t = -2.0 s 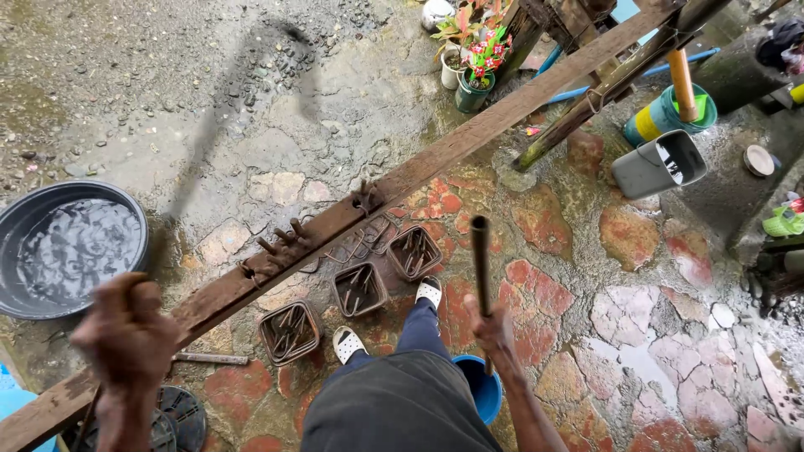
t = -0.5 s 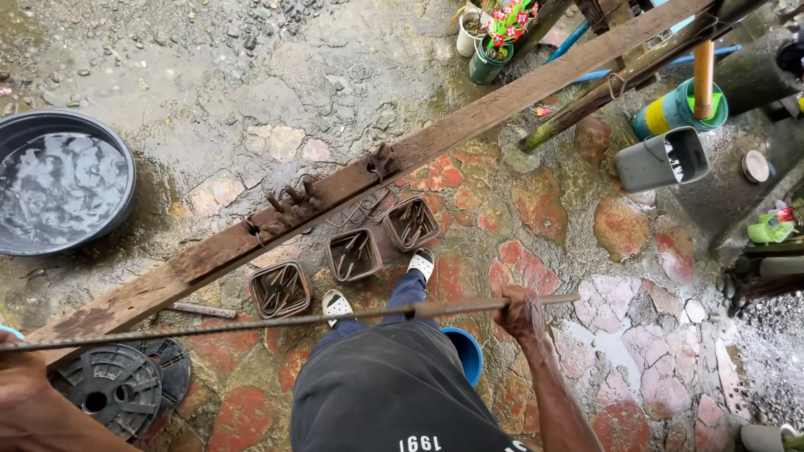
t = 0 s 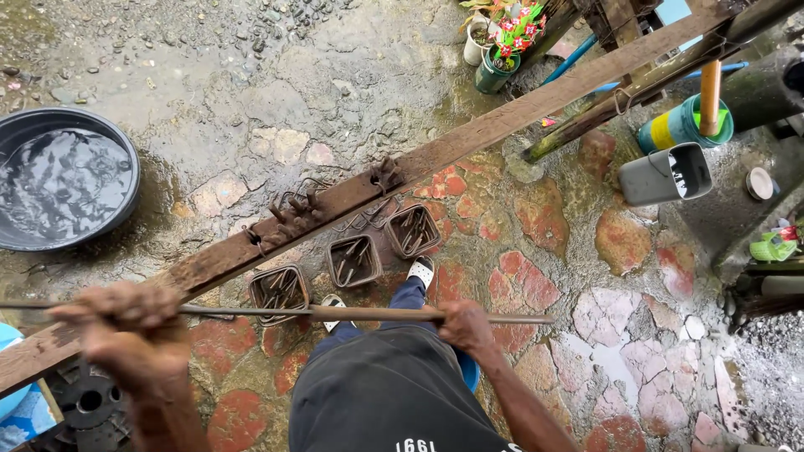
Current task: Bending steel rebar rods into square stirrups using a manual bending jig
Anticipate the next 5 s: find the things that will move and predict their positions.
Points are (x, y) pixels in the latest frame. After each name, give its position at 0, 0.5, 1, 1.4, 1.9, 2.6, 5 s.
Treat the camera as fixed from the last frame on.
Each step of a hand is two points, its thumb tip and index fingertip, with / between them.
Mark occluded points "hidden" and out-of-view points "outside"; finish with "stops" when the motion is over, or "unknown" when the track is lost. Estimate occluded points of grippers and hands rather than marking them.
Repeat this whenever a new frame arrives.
steel rebar rod with hooked end: (245, 311) (237, 326) (331, 245) (384, 178) (361, 188) (358, 191) hidden
rusty metal lever pipe: (396, 314) (415, 312) (489, 209) (510, 123) (470, 136) (467, 138) (486, 113)
left hand: (55, 305)/(108, 309) outside (285, 263)/(291, 258) (327, 229)/(336, 226) (333, 222)/(346, 222) (336, 223)/(353, 222) unknown
right hand: (426, 310)/(439, 323) (447, 301)/(468, 315) (531, 195)/(543, 199) (563, 116)/(564, 112) (512, 134)/(521, 113) (514, 134)/(512, 112) (576, 78)/(610, 73)

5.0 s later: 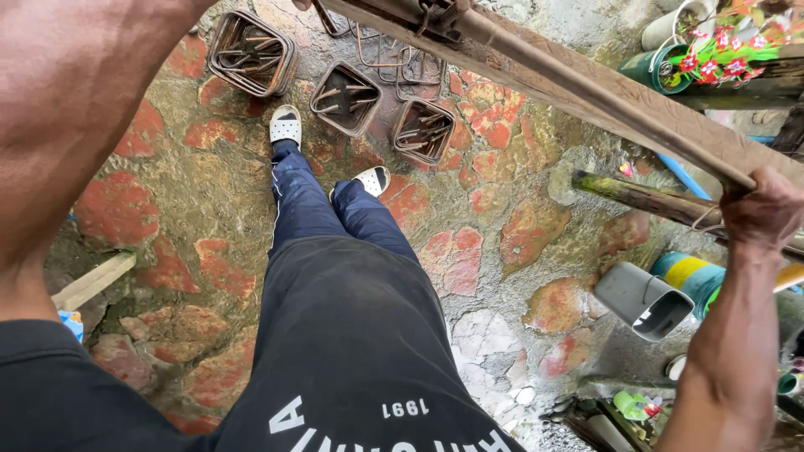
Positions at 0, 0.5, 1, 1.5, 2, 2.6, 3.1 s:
steel rebar rod with hooked end: hidden hidden (392, 1) (390, 20) (395, 15) (400, 17) (400, 20)
rusty metal lever pipe: (603, 100) (612, 108) (603, 117) (580, 126) (586, 124) (597, 122) (600, 125)
right hand: (717, 161)/(749, 191) (725, 170)/(749, 186) (713, 188)/(721, 198) (681, 196)/(696, 201) (700, 205)/(704, 194) (707, 207)/(712, 197) (704, 216)/(715, 224)

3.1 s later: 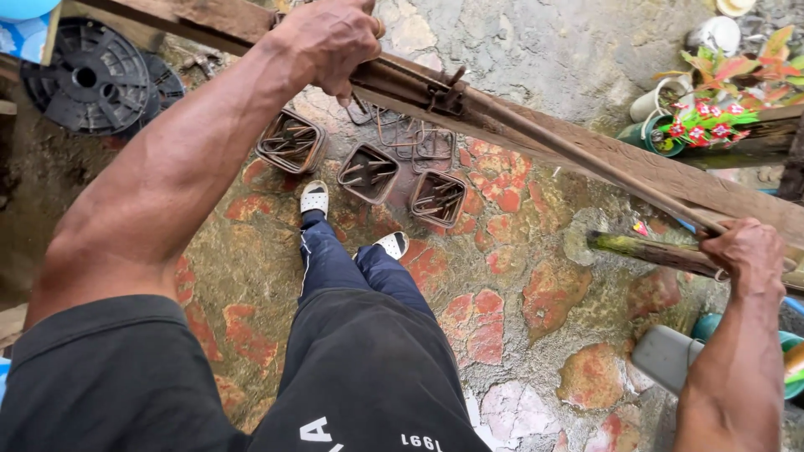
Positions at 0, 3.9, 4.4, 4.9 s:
steel rebar rod with hooked end: (412, 74) (446, 86) (444, 80) (473, 93)
rusty metal lever pipe: (593, 164) (394, 282) (411, 242) (351, 366)
left hand: (345, 109)/(341, 60) (377, 112)/(399, 65) (368, 115)/(381, 59) (375, 110)/(379, 45)
right hand: (706, 238)/(720, 246) (328, 361)/(316, 382) (336, 339)/(331, 357) outside

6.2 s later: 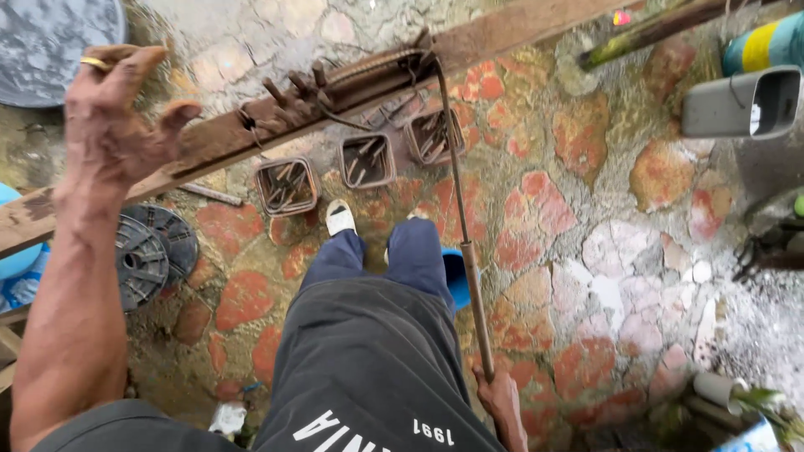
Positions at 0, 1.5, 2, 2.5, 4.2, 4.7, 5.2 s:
steel rebar rod with hooked end: (435, 60) hidden (430, 55) (426, 62) (354, 12) (285, 107) (324, 87)
rusty metal lever pipe: (480, 316) hidden hidden (492, 292) hidden (599, 167) outside
left hand: (196, 107)/(160, 49) (326, 140)/(345, 128) (334, 133)/(346, 134) (339, 132)/(348, 138) (211, 97)/(288, 106) (280, 144)/(305, 146) (317, 136)/(332, 129)

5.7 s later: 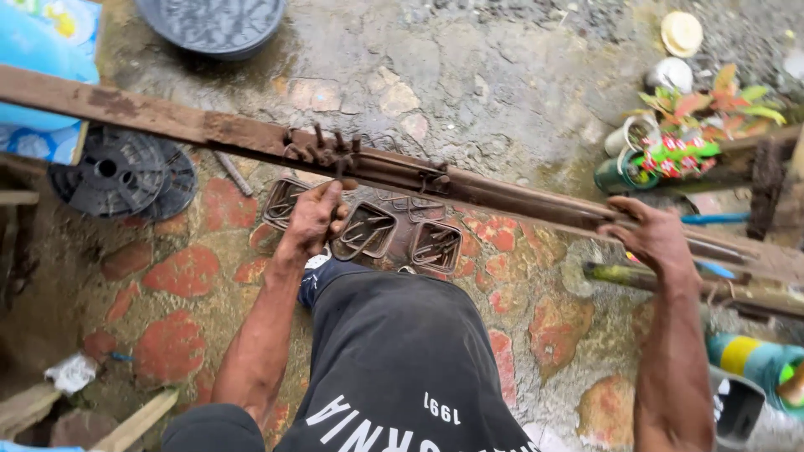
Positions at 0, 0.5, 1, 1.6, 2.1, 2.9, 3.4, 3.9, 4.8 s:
steel rebar rod with hooked end: (358, 154) (346, 158) (345, 157) (344, 161) (343, 165) (343, 164) (338, 170) (333, 184) (333, 189)
rusty metal lever pipe: (540, 200) (575, 207) (578, 210) (575, 204) (577, 196) (579, 197) (582, 189) (583, 185) (577, 193)
left hand: (339, 185)/(353, 186) (332, 210)/(347, 205) (334, 210)/(335, 189) (334, 206)/(339, 187) (333, 206)/(339, 189) (332, 204)/(345, 197) (330, 207)/(342, 198) (330, 207)/(343, 200) (330, 213)/(342, 200)
right hand: (602, 234)/(612, 205) (681, 246)/(705, 227) (694, 250)/(720, 252) (686, 250)/(708, 254) (682, 243)/(699, 247) (703, 255)/(715, 263) (691, 250)/(709, 257) (681, 246)/(706, 243) (695, 248)/(710, 259)

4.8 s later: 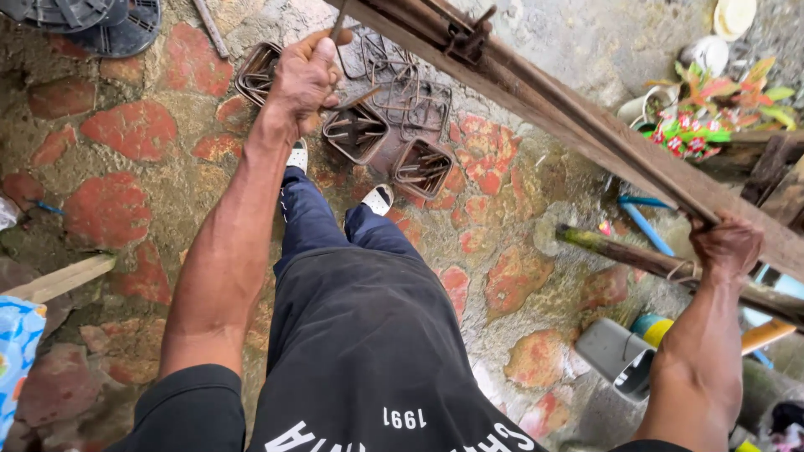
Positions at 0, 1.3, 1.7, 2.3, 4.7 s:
steel rebar rod with hooked end: (340, 18) outside outside (357, 103) outside
rusty metal lever pipe: (597, 132) hidden (580, 219) (386, 262) (325, 286)
left hand: (330, 51)/(349, 38) (342, 24)/(350, 35) (318, 23)/(322, 37) (358, 72)/(351, 63) (306, 93)/(314, 85)

